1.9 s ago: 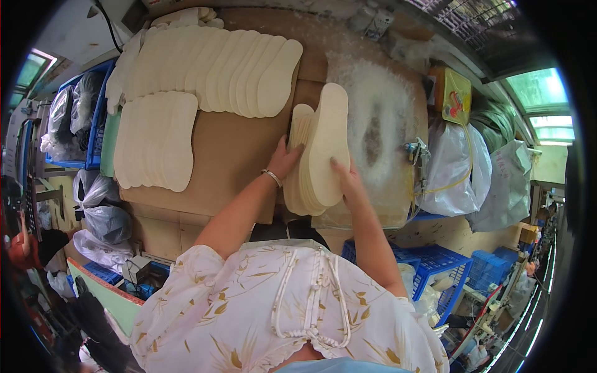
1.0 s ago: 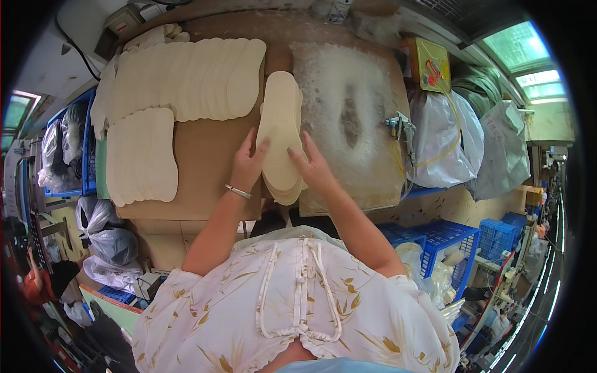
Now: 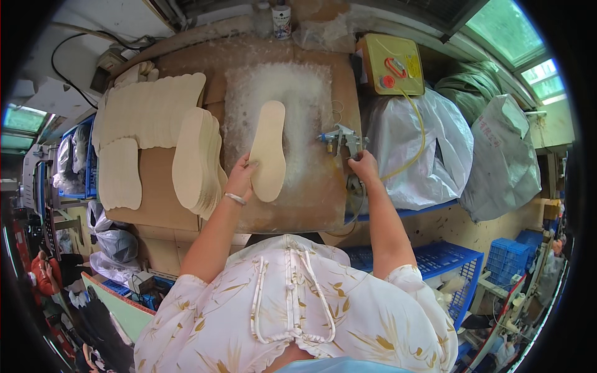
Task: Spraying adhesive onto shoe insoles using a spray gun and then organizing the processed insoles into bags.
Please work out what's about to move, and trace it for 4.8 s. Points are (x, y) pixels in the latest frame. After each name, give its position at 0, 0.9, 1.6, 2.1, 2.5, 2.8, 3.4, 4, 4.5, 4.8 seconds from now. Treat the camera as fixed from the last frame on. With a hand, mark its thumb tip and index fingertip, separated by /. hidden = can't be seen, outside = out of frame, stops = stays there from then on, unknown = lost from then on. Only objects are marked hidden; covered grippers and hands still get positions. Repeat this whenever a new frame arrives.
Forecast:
cream insole: (269, 151) (280, 137) stops
metal spray gun: (343, 140) (410, 190) (303, 148) (311, 149) (315, 152) (315, 158) (314, 159) (313, 163) (303, 170) (304, 167)
left hand: (258, 164)/(258, 152) (278, 174)/(278, 176) (285, 175)/(287, 178) (285, 176)/(288, 179) stops
right hand: (354, 160)/(361, 157) (405, 210)/(400, 209) (302, 166)/(304, 165) (309, 165)/(312, 167) (311, 168)/(317, 170) (311, 173)/(316, 173) (310, 177)/(316, 176) (310, 180)/(317, 179) (304, 182)/(312, 181) (303, 181)/(312, 180)

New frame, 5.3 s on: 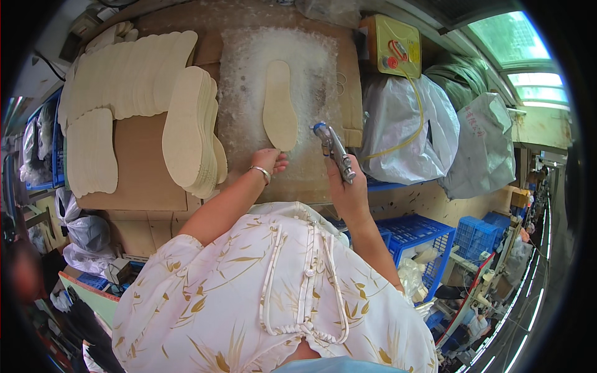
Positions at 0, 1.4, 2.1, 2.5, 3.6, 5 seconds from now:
metal spray gun: (334, 149) (322, 181) (322, 191) (329, 195) (325, 209) (357, 173)
left hand: (278, 150)/(280, 152) (277, 152)/(280, 153) (277, 153)/(280, 152) (278, 155)/(279, 152) (277, 169)/(279, 152) (275, 132)/(275, 132)
right hand: (328, 165)/(335, 162) (322, 196)/(330, 189) (321, 206)/(328, 200) (323, 212)/(330, 206) (325, 222)/(330, 218) (353, 187)/(349, 185)

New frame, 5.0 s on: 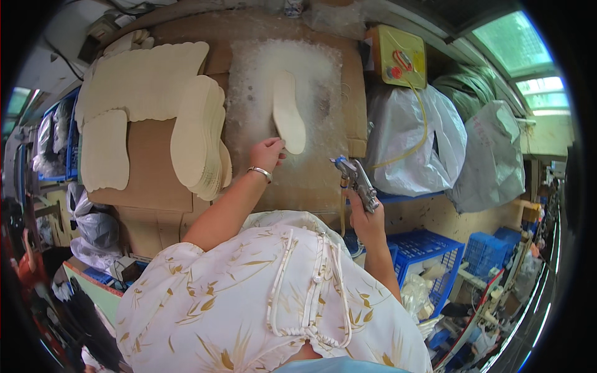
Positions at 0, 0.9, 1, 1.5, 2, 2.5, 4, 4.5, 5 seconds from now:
cream insole: (287, 114) (124, 142) (125, 144) (123, 145) stops
cream insole: hidden hidden hidden hidden (199, 127) (287, 116) (290, 122) stops
metal spray gun: (356, 181) (335, 161) (331, 162) (327, 167) (329, 176) (346, 187) (336, 155) (331, 168) (330, 173)
left hand: (280, 141)/(281, 141) (115, 172)/(115, 169) (119, 178)/(119, 175) (127, 169)/(122, 171) (190, 143)/(179, 128) (274, 119)/(272, 113) (283, 160)/(284, 163) stops
right hand: (351, 194)/(348, 193) (334, 170)/(330, 173) (329, 171)/(326, 175) (325, 178)/(323, 180) (327, 189)/(326, 188) (342, 199)/(342, 199) (330, 171)/(336, 169) (328, 183)/(335, 179) (328, 185)/(335, 182)

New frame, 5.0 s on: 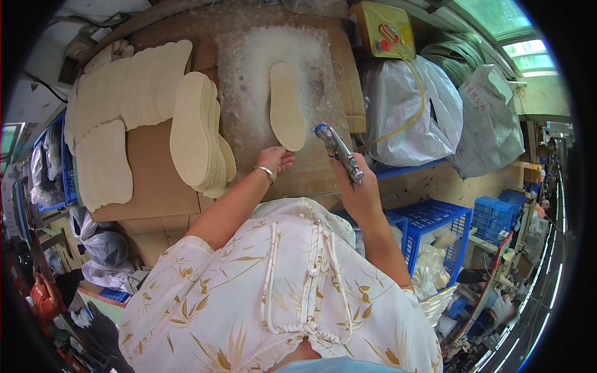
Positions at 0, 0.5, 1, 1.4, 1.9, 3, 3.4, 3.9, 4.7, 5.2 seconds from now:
metal spray gun: (338, 150) (343, 146) (336, 160) (341, 159) (333, 179) (338, 201) (332, 203) (342, 198) (337, 207) (342, 207)
left hand: (284, 148)/(286, 149) (284, 148)/(287, 149) (284, 148)/(287, 150) (285, 150)/(288, 151) (285, 150)/(287, 151) (284, 160)/(286, 153) (285, 160)/(286, 151) (284, 162)/(285, 151) (280, 173)/(285, 151) (280, 174)/(285, 152)
right hand: (337, 162)/(344, 158) (338, 163)/(344, 159) (336, 174)/(342, 168) (337, 176)/(344, 170) (330, 196)/(337, 188) (334, 216)/(341, 211) (329, 218)/(336, 212) (337, 213)/(345, 208) (335, 219)/(340, 214) (338, 221)/(344, 217)

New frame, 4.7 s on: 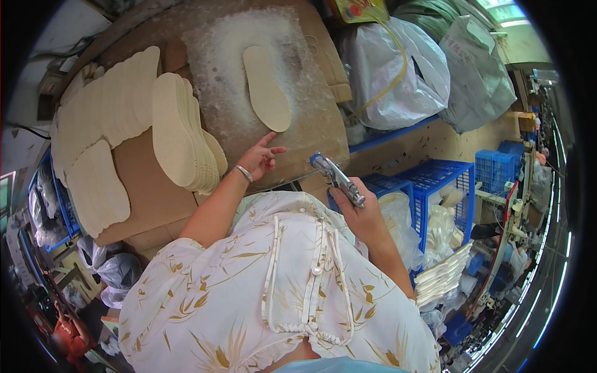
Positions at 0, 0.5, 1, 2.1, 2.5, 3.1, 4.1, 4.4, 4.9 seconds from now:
cream insole: (265, 90) (265, 90) (265, 90) (262, 85) (165, 97) (118, 173) (112, 177) stops
cream insole: hidden hidden hidden hidden hidden hidden (175, 125) (239, 77) (266, 86)
metal spray gun: (337, 178) (341, 178) (341, 159) (351, 140) (335, 129) (304, 130) (315, 133) (333, 127) (363, 130)
left hand: (273, 156)/(274, 134) (273, 157)/(274, 134) (273, 155)/(275, 134) (268, 116)/(267, 116) (150, 136)/(150, 127) (126, 210)/(124, 207) (178, 141)/(158, 133) (226, 91)/(219, 82) (264, 110)/(263, 108)
right hand: (336, 191)/(341, 186) (341, 193)/(345, 188) (340, 174)/(346, 168) (353, 156)/(352, 151) (337, 141)/(334, 144) (307, 144)/(309, 142) (319, 147)/(320, 144) (334, 146)/(333, 141) (359, 149)/(354, 143)

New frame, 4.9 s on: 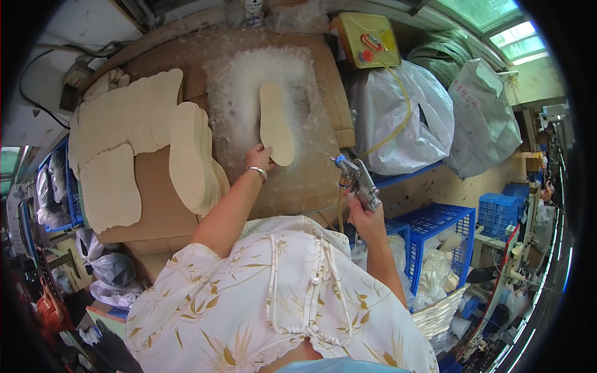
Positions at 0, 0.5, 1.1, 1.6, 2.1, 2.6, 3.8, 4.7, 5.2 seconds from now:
metal spray gun: (356, 179) (344, 173) (320, 162) (325, 157) (323, 157) (319, 164) (323, 166) (332, 178) (324, 193)
left hand: (271, 147)/(270, 145) (265, 152)/(264, 143) (269, 155)/(270, 157) (272, 160)/(272, 162) (273, 163)/(274, 165) stops
right hand: (350, 197)/(347, 191) (339, 192)/(334, 185) (318, 180)/(323, 171) (322, 173)/(327, 169) (321, 174)/(326, 169) (319, 179)/(325, 172) (322, 181)/(327, 176) (329, 193)/(335, 188) (324, 209)/(329, 203)

